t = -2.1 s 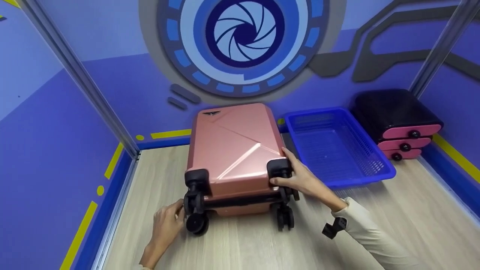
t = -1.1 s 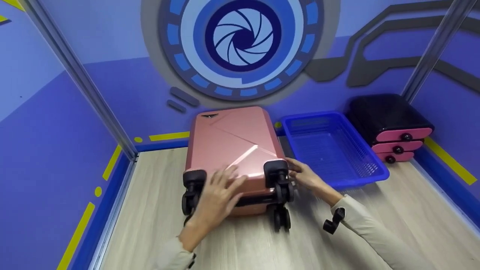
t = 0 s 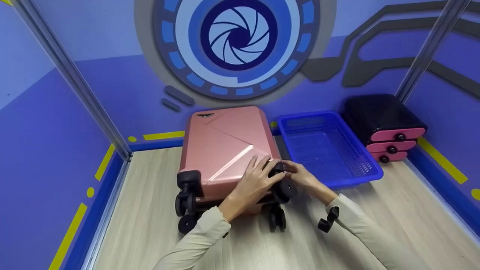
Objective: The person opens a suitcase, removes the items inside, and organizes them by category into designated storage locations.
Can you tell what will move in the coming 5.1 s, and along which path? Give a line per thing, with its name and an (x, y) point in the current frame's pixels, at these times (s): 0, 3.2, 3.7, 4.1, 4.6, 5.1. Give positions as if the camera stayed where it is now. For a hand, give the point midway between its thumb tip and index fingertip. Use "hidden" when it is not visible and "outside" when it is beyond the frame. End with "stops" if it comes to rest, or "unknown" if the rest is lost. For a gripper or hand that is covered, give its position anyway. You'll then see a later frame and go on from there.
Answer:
rose-gold wheeled suitcase: (229, 160) (195, 176) stops
right hand: (283, 170) (293, 174) (289, 163) (280, 155) (273, 150) (268, 152)

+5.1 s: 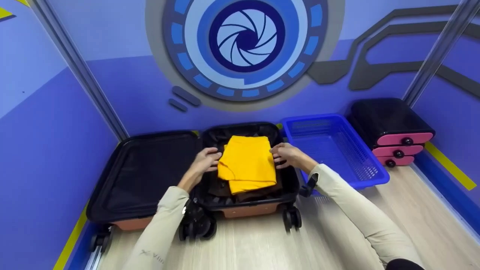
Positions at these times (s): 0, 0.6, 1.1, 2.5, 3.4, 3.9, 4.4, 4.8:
folded yellow garment: (247, 163) (247, 163) (245, 161) (309, 146) (325, 161) stops
left hand: (221, 154) (231, 162) (230, 166) (285, 142) (314, 150) (308, 150) (291, 146) (270, 144)
right hand: (273, 154) (265, 157) (258, 149) (328, 136) (339, 151) (328, 152) (303, 148) (286, 149)

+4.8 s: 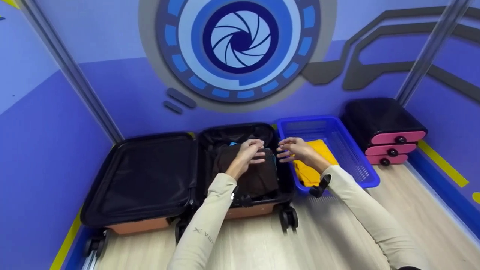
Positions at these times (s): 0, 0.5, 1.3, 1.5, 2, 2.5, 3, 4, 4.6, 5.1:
folded dark brown garment: (247, 174) (247, 174) (249, 174) (249, 175) (249, 173) (248, 173) (250, 173) (254, 165) (269, 154) (295, 148)
left hand: (266, 145) (239, 149) (227, 163) (229, 167) (233, 173) (231, 170) (235, 171) (237, 155) (249, 143) (268, 138)
right hand: (282, 149) (271, 155) (270, 157) (266, 159) (262, 155) (262, 158) (262, 161) (266, 149) (279, 139) (308, 130)

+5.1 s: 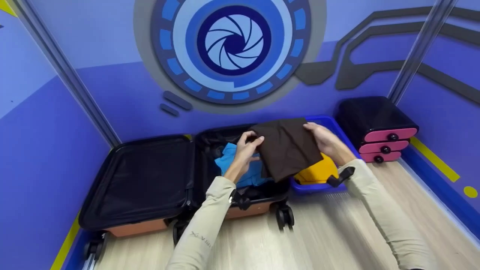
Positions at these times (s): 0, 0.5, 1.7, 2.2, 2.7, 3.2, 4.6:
folded dark brown garment: (287, 146) (307, 141) (312, 170) stops
left hand: (263, 138) (288, 141) (303, 151) (306, 159) (283, 153) (260, 151) (231, 169)
right hand: (302, 129) (324, 124) (329, 142) (313, 144) (301, 144) (283, 145) (265, 164)

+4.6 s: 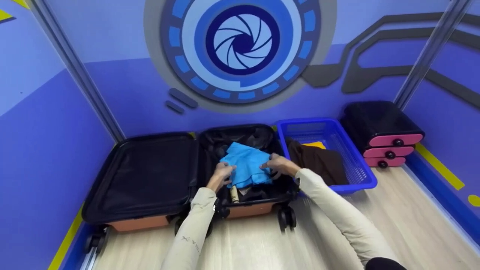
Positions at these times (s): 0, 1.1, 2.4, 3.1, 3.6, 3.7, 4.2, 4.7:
light blue garment: (246, 164) (249, 149) (298, 145) (317, 159) stops
left hand: (235, 168) (242, 158) (282, 139) (298, 148) (292, 149) (290, 149) (272, 153) (247, 157)
right hand: (268, 165) (259, 144) (317, 135) (336, 149) (302, 162) (300, 168) (299, 169) (315, 156)

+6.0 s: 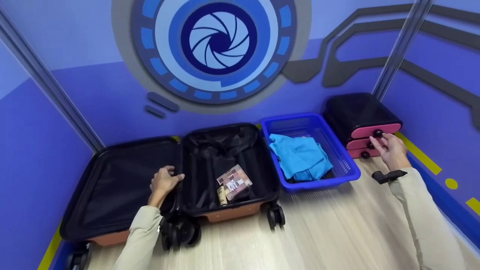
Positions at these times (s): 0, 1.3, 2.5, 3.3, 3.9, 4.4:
right hand: (385, 135) (388, 143) (302, 142) (250, 175) (243, 180) (250, 175)

